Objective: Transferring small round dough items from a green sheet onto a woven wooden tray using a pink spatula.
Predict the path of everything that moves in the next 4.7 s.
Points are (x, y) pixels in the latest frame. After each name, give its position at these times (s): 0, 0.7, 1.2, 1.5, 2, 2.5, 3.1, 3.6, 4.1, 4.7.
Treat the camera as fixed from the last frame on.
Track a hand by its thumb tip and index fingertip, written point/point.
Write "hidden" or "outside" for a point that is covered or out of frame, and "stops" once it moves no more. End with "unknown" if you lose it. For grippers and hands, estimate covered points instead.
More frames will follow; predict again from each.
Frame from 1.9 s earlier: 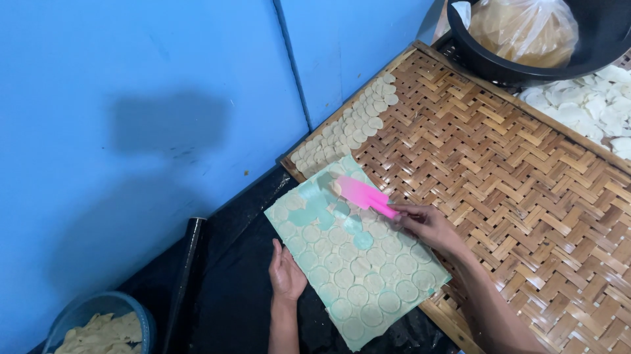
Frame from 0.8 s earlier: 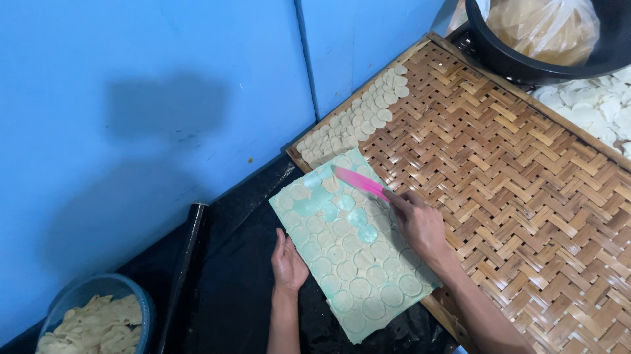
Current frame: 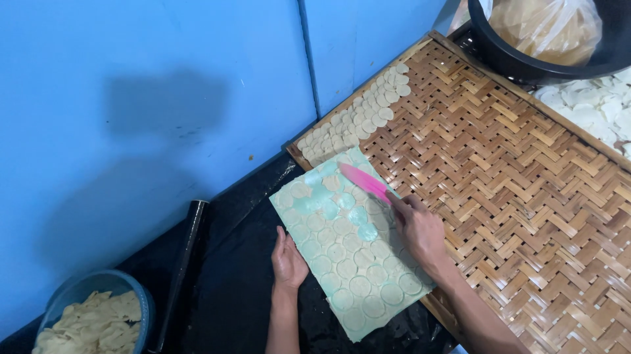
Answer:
pink spatula: (368, 183) (340, 196) (367, 185) (366, 184) (362, 190) (415, 138) (433, 83) (438, 76) (389, 166) (378, 170)
small round dough piece: (331, 183) (331, 183) (331, 183) (331, 183) (332, 183) (386, 116) (408, 67) (406, 73) stops
right hand: (395, 214)/(386, 192) (369, 225)/(360, 204) (392, 213)/(387, 196) (391, 211)/(385, 193) (388, 211)/(382, 198) (430, 169)/(429, 156) (441, 103)/(444, 95) (449, 110)/(451, 91) (413, 195)/(411, 179) (401, 195)/(398, 180)

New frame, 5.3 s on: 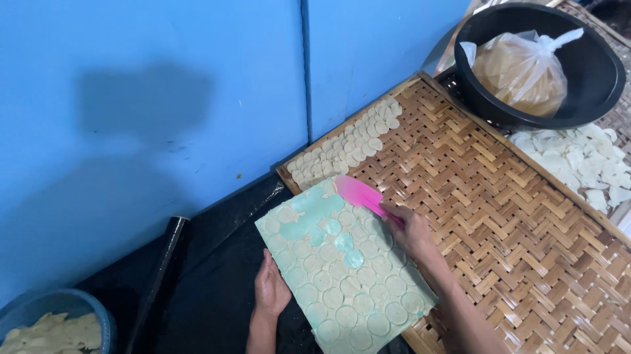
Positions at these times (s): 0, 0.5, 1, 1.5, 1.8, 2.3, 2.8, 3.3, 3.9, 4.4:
pink spatula: (364, 196) (358, 195) (361, 194) (360, 196) (353, 197) (359, 188) (420, 129) (423, 121) (403, 203) (381, 200)
green sheet with cut dough: (347, 271) (345, 268) (344, 269) (343, 267) (343, 267) (342, 268) (343, 263) stops
small round dough piece: (330, 188) (328, 184) (325, 187) (325, 187) (327, 184) (331, 173) (400, 111) stops
right hand: (384, 219)/(381, 205) (385, 222)/(378, 210) (382, 216)/(379, 203) (381, 219)/(377, 206) (376, 219)/(373, 205) (384, 217)/(377, 205) (431, 154)/(434, 145) (432, 146)/(436, 130) (422, 238)/(422, 222) (401, 228)/(399, 212)

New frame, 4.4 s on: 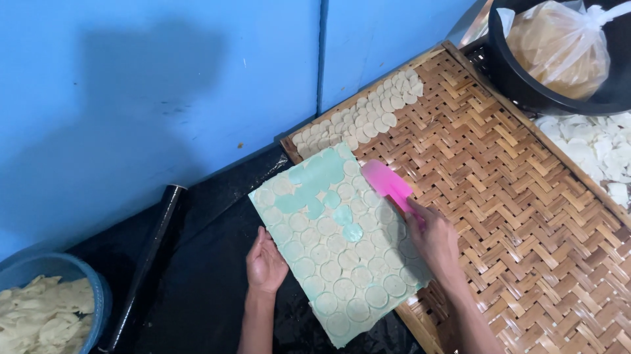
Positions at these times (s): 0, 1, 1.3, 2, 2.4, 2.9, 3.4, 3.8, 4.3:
pink spatula: (391, 186) (378, 182) (386, 170) (442, 96) (439, 82) (441, 104) (398, 198) (388, 201) (385, 201)
small round dough piece: (352, 168) (350, 169) (361, 152) (427, 75) (425, 67) stops
right hand: (409, 216)/(409, 199) (400, 210)/(397, 195) (407, 206)/(401, 192) (448, 122)/(452, 113) (445, 104)/(447, 95) (451, 137)/(453, 123) (425, 231)/(421, 214) (415, 230)/(410, 213) (413, 229)/(406, 210)

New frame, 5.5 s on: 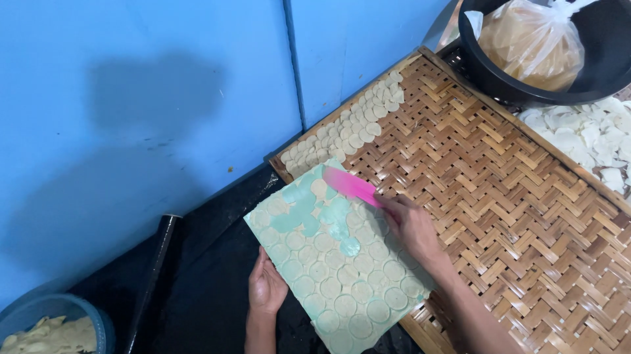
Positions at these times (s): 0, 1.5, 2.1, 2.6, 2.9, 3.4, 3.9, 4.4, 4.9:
pink spatula: (354, 188) (356, 195) (377, 169) (423, 91) (425, 91) (417, 118) (398, 218) (399, 227) (389, 225)
small round dough piece: (319, 188) (320, 190) (346, 152) (405, 71) (401, 77) stops
right hand: (385, 214)/(375, 197) (386, 219)/(376, 203) (400, 204)/(394, 191) (432, 117)/(435, 109) (435, 111)/(436, 103) (439, 148)/(435, 136) (425, 248)/(423, 231) (423, 254)/(423, 238) (420, 249)/(415, 234)

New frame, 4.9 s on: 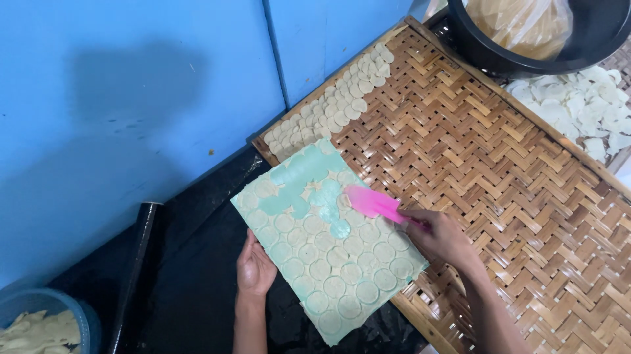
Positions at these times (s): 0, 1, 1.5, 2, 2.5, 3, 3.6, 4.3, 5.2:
pink spatula: (376, 204) (413, 89) (415, 77) (415, 151) (410, 203) (400, 207) (391, 204) (406, 155) (411, 54)
small round dough piece: (345, 201) (392, 69) (391, 66) (391, 66) (391, 66) (391, 66) (391, 66) (391, 66) hidden
small round dough piece: hidden (362, 192) (362, 192) (362, 192) (362, 192) (362, 192) (361, 193) (379, 137) (389, 45)
right hand: (407, 226)/(402, 211) (424, 115)/(427, 106) (425, 102)/(427, 86) (438, 190)/(437, 170) (431, 240)/(430, 220) (423, 239)/(422, 221) (419, 233)/(418, 217) (424, 188)/(424, 174) (423, 74)/(424, 66)

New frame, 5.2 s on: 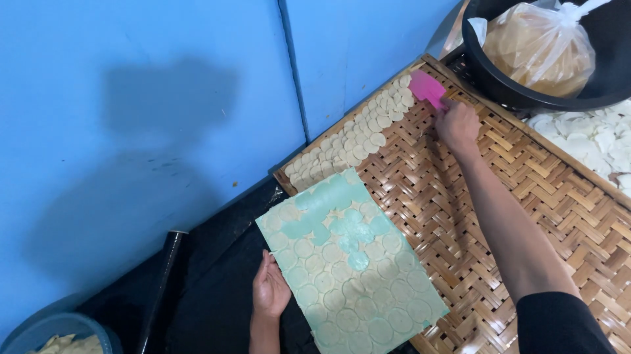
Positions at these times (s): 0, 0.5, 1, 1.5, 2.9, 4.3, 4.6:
pink spatula: (429, 88) (424, 122) (422, 236) (425, 263) (416, 255) (392, 247) (390, 241)
right hand: (441, 108)/(442, 100) (440, 156)/(441, 140) (442, 280)/(446, 260) (454, 306)/(453, 284) (445, 292)/(441, 271) (428, 278)/(419, 259) (427, 274)/(417, 253)

